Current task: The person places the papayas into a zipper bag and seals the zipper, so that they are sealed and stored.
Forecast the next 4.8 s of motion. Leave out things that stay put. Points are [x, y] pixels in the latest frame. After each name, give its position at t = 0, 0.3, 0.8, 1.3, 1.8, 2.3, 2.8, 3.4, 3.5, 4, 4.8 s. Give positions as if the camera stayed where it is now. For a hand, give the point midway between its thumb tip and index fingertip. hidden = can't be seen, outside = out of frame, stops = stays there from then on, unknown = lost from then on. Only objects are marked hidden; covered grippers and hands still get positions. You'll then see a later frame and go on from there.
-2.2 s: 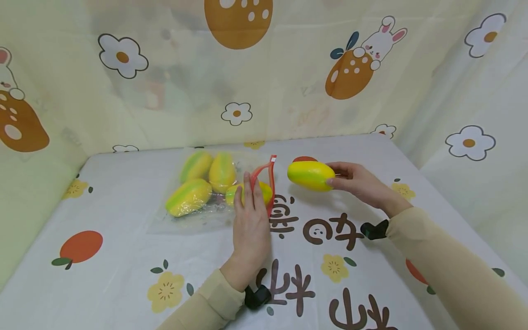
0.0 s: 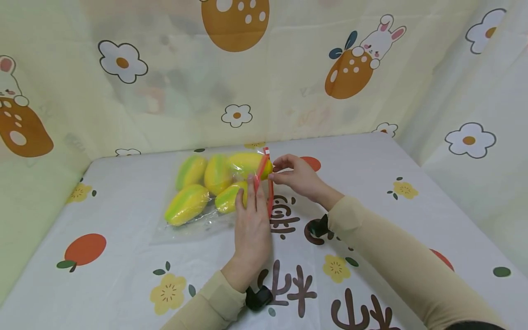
yellow-green papaya: [248, 166] [241, 166] [257, 174] stops
clear bag with red zipper: [216, 193] [216, 193] [216, 194] [219, 197] [221, 197] [222, 200] [221, 201] [219, 200] [219, 200] [229, 199] [231, 198]
left hand: [268, 197] [269, 197] [268, 198] [277, 206] [279, 214] [281, 219] [289, 216] [284, 177] [274, 162] [278, 149] [280, 154]
right hand: [279, 171] [280, 172] [318, 164] [324, 158] [296, 166] [286, 169] [284, 160] [283, 155] stops

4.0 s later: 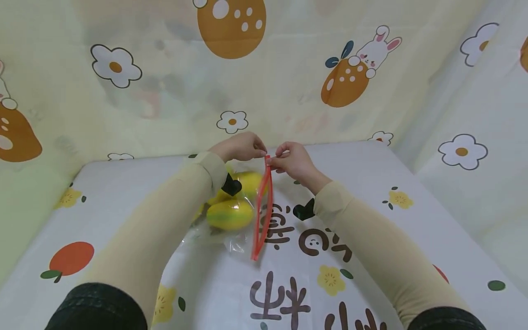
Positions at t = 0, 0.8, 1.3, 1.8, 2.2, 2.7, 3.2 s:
right hand: [280, 160] [282, 160] [281, 169] [280, 181] [285, 198] [294, 224] [293, 240]

